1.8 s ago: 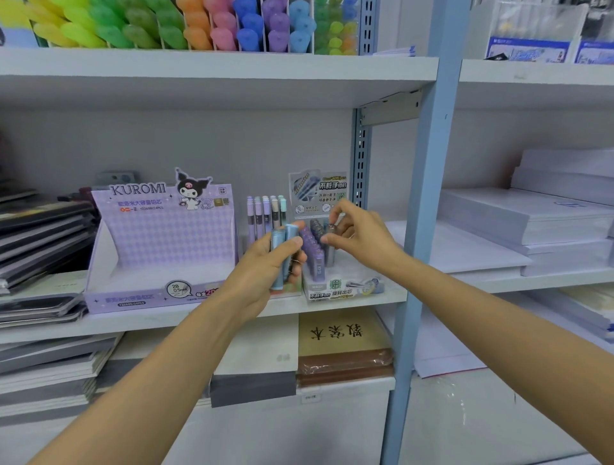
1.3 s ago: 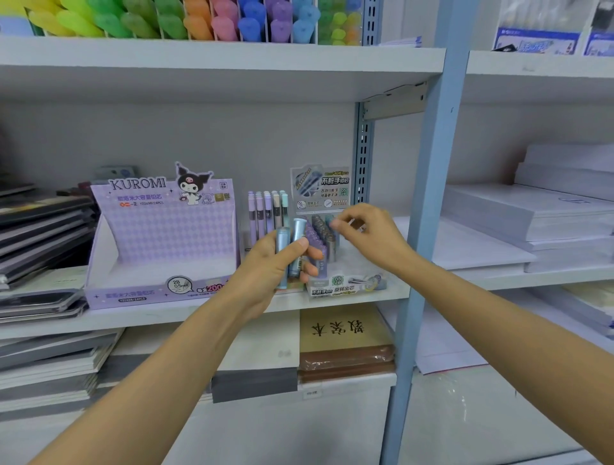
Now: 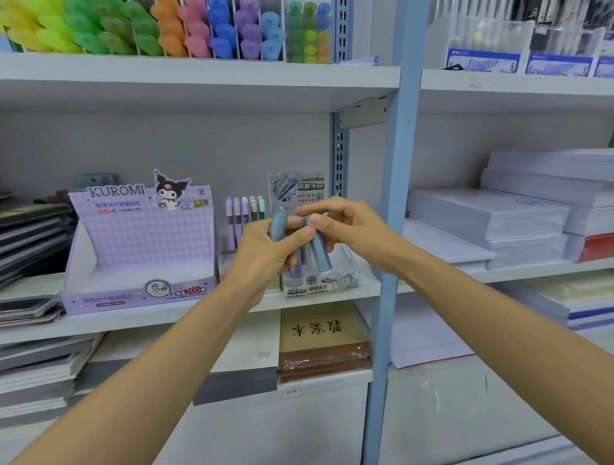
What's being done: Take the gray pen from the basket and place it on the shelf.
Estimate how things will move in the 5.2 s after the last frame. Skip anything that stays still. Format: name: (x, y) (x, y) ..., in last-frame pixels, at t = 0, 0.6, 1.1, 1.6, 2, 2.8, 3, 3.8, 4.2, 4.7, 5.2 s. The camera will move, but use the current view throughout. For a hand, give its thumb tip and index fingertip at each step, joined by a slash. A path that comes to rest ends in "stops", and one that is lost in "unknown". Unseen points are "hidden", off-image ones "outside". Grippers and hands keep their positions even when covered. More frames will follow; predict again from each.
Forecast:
blue eraser tube: (319, 249) (323, 222) (315, 236) (312, 238) hidden hidden hidden hidden hidden hidden hidden
blue eraser tube: (278, 233) (266, 244) (268, 236) (283, 234) (306, 231) (318, 238) (318, 238) (316, 246) stops
left hand: (310, 226)/(311, 223) (268, 219)/(284, 220) (276, 231)/(281, 231) (292, 240)/(296, 230) (305, 230)/(314, 228) (298, 322)/(309, 276) (296, 323)/(308, 277) (279, 336)/(287, 308) outside outside outside
right hand: (310, 217)/(297, 211) (329, 204)/(326, 198) (315, 223)/(311, 216) (310, 201)/(305, 200) (313, 211)/(299, 201) (318, 226)/(318, 221) (319, 225)/(320, 220) (312, 274)/(311, 281) outside outside outside

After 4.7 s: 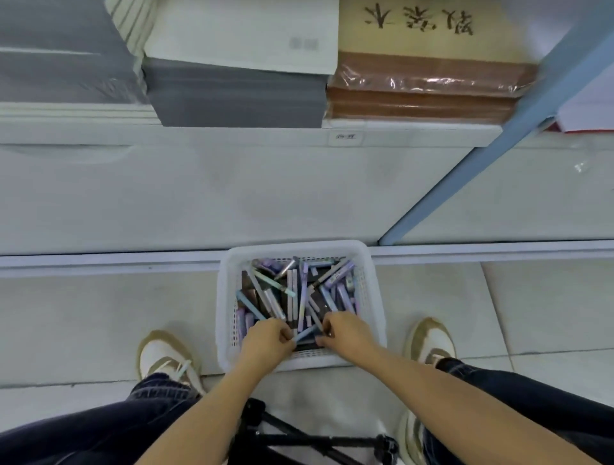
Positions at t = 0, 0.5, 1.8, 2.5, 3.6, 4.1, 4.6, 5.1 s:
purple pen: hidden hidden hidden (320, 301) (304, 169) hidden hidden hidden
gray pen: hidden hidden (259, 282) (263, 279) (174, 123) hidden hidden hidden
light blue pen: (305, 334) (299, 314) (254, 302) (258, 298) (172, 201) hidden hidden hidden
left hand: (295, 338)/(292, 337) (291, 306)/(292, 309) (266, 299)/(270, 307) (271, 295)/(273, 304) (251, 146)/(251, 175) unknown
right hand: (315, 339)/(326, 331) (312, 312)/(316, 309) (290, 293)/(290, 275) (307, 290)/(313, 296) (354, 166)/(338, 153) unknown

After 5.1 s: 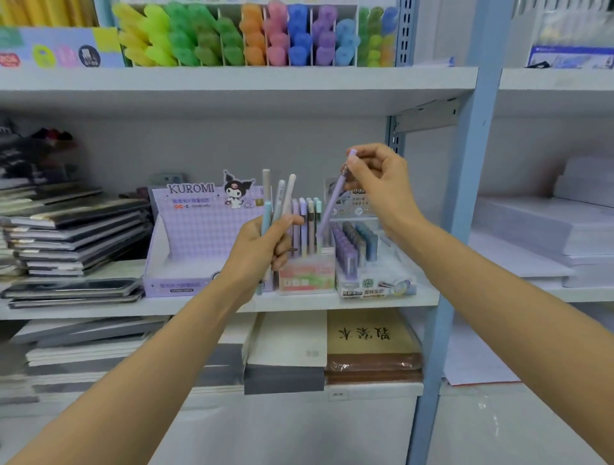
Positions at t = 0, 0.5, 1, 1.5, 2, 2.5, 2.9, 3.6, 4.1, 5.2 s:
purple pen: (337, 192) (318, 223) (303, 226) hidden hidden hidden hidden hidden hidden hidden
pale pink pen: (286, 213) (272, 220) (273, 218) (303, 212) (293, 234) (319, 210) (326, 221) (319, 230) hidden hidden
light gray pen: (276, 219) (265, 227) (266, 223) (269, 226) (254, 211) (276, 206) (274, 224) (276, 228) (276, 222) (299, 198)
gray pen: (267, 199) (256, 209) (256, 207) (255, 209) (235, 197) (264, 194) (258, 209) (249, 215) (214, 213) (228, 216)
light blue pen: (265, 242) (257, 244) (254, 241) (250, 254) (248, 246) (258, 241) (253, 252) (245, 253) (225, 260) (227, 259)
left hand: (288, 214)/(300, 222) (274, 220)/(287, 227) (275, 220)/(287, 225) (284, 228)/(289, 238) (279, 211)/(279, 220) (286, 203)/(295, 218) (274, 222)/(289, 228) (276, 231)/(275, 233) (259, 232)/(260, 226) (239, 227)/(249, 239)
right hand: (351, 160)/(349, 157) (324, 194)/(323, 195) (308, 203)/(309, 200) (329, 185)/(324, 185) (308, 259)/(308, 258) (326, 170)/(321, 170) (332, 197)/(331, 197) (319, 204)/(321, 198) (317, 204)/(314, 202) (324, 153)/(315, 158)

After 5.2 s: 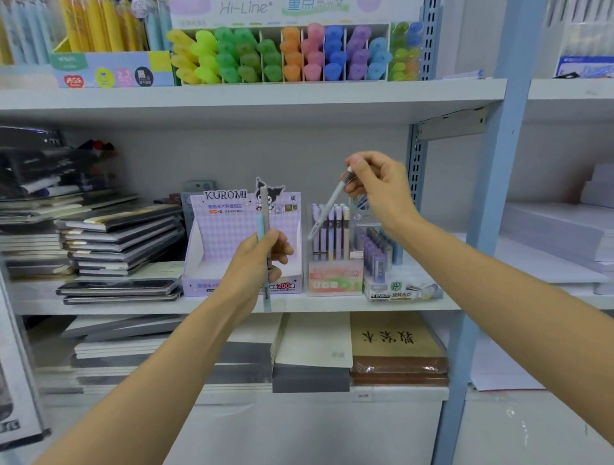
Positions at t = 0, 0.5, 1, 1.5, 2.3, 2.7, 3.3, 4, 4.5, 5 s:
light gray pen: (329, 204) (324, 229) (315, 234) hidden hidden (319, 232) stops
gray pen: (265, 221) (281, 232) (285, 232) (305, 239) (336, 259) (346, 207) (329, 230) hidden hidden hidden
light blue pen: (264, 261) (266, 274) (267, 276) (280, 274) (289, 250) (281, 258) (285, 253) (312, 248) (311, 225) (339, 220)
left hand: (274, 232)/(284, 242) (279, 240)/(286, 251) (280, 240)/(293, 251) (301, 238)/(312, 250) (325, 232)/(326, 236) (282, 234)/(296, 238) (288, 241)/(302, 240) (318, 248)/(322, 249) (306, 219)/(308, 216) (327, 244)/(329, 233)
right hand: (355, 162)/(346, 166) (330, 202)/(324, 206) (317, 215)/(317, 214) (318, 208)/(313, 205) (330, 213)/(319, 208) (370, 162)/(363, 164) (332, 206)/(330, 205) (320, 219)/(313, 216) (344, 244)/(341, 241) (357, 182)/(353, 184)

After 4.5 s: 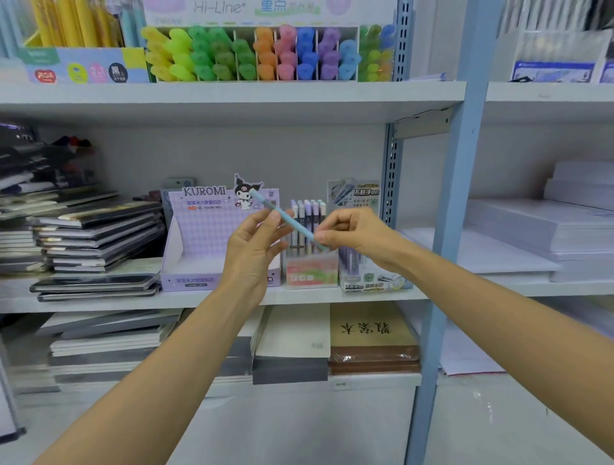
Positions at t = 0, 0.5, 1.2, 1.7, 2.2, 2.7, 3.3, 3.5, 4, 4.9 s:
light blue pen: (289, 221) (316, 215) (317, 226) (315, 228) (310, 232) (310, 232) hidden hidden hidden hidden
left hand: (280, 213)/(282, 210) (301, 237)/(303, 227) (298, 286)/(297, 239) (298, 291)/(296, 241) (291, 290)/(294, 249) outside outside outside outside outside
right hand: (317, 237)/(315, 235) (328, 177)/(325, 180) (319, 196)/(319, 198) (315, 200)/(316, 202) (311, 211)/(307, 202) (296, 458)/(297, 461) outside outside outside outside

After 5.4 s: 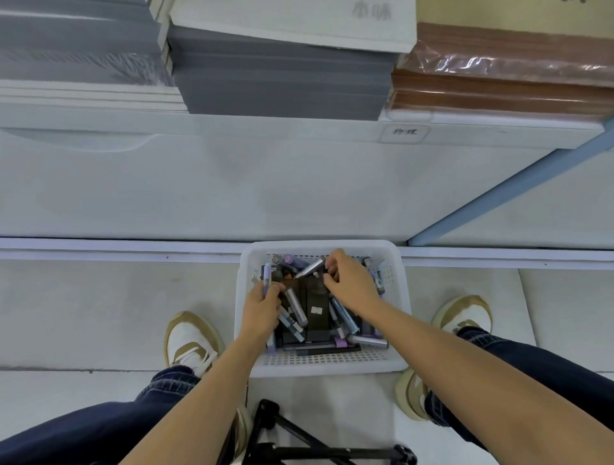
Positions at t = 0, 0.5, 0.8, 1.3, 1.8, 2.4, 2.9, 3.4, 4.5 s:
purple pen: (267, 288) (297, 295) (297, 280) (307, 288) (289, 286) (288, 283) (237, 279) (217, 294) (260, 248)
blue-gray pen: hidden hidden (345, 277) (322, 286) (295, 279) (294, 274) (243, 267) (221, 283) (274, 228)
gray pen: hidden hidden hidden hidden hidden (337, 286) (250, 270) (230, 282) (291, 234)
light blue pen: (281, 317) (281, 317) (281, 317) (281, 317) (281, 317) (281, 317) (281, 317) (282, 317) (281, 228)
left hand: (275, 284)/(284, 289) (303, 297)/(309, 288) (312, 278)/(312, 287) (320, 296)/(325, 308) (297, 287)/(303, 292) (300, 281)/(303, 291) (253, 275)/(255, 292) (237, 287)/(231, 307) (317, 248)/(308, 267)
right hand: (326, 274)/(327, 265) (345, 289)/(341, 281) (342, 277)/(340, 274) (337, 262)/(333, 249) (313, 283)/(319, 275) (339, 258)/(339, 263) (293, 273)/(290, 272) (260, 295)/(266, 285) (323, 254)/(315, 263)

